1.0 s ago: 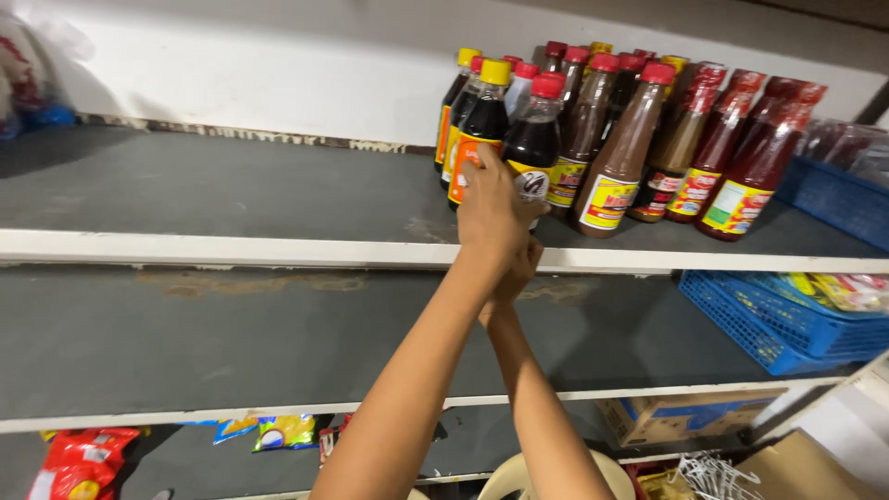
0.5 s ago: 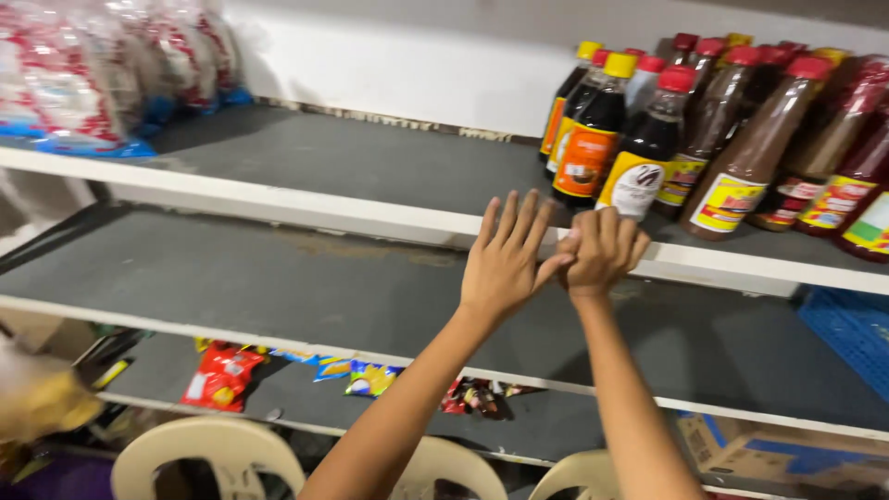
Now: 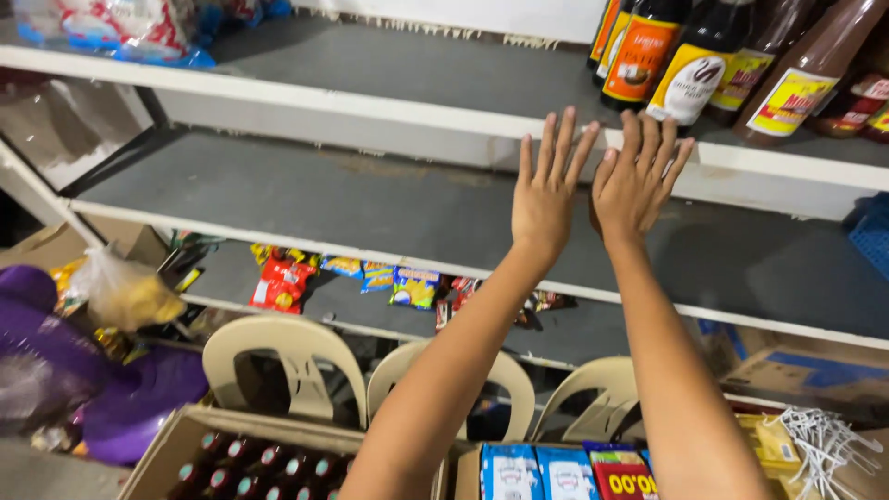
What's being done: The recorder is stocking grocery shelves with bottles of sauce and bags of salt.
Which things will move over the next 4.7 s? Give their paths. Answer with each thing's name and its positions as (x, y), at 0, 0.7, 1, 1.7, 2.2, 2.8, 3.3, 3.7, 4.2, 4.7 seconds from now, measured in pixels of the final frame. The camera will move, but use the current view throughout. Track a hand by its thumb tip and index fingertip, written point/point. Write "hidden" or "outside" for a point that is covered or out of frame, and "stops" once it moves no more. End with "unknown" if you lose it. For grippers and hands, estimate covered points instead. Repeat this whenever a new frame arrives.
clear bag with red print and blue base: (150, 28) (150, 28) (150, 28) (150, 28) (150, 28) (150, 28) (150, 28) (122, 6) (358, 48) (428, 46)
clear bag with red print and blue base: (72, 21) (72, 21) (72, 21) (72, 21) (72, 21) (72, 21) (72, 21) (72, 21) (72, 21) outside
left hand: (572, 195)/(596, 125) (371, 438)/(365, 387) outside/(296, 476) outside outside (195, 314)/(198, 304) (318, 82)/(306, 36) (295, 65)/(285, 39) (258, 145)/(251, 122) outside
right hand: (610, 153)/(633, 117) (484, 444)/(494, 409) outside/(465, 494) outside outside (247, 318)/(255, 350) (100, 79)/(125, 46) (62, 29)/outside (312, 66)/(342, 10) (377, 71)/(420, 14)

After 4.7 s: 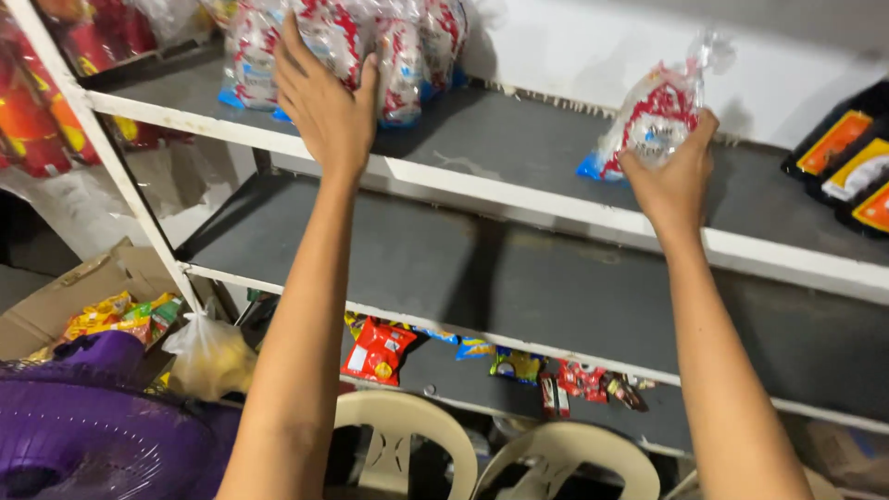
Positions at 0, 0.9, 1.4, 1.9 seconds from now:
clear bag with red print and blue base: (653, 122) (709, 101) (715, 119) (737, 96)
clear bag with red print and blue base: (329, 53) (614, 97) (608, 127) (612, 127)
left hand: (368, 61)/(283, 12) (652, 127)/(572, 77) (652, 146)/(581, 88) (653, 136)/(584, 89)
right hand: (626, 151)/(698, 105) (657, 120)/(743, 87) (690, 144)/(736, 90) (717, 126)/(761, 79)

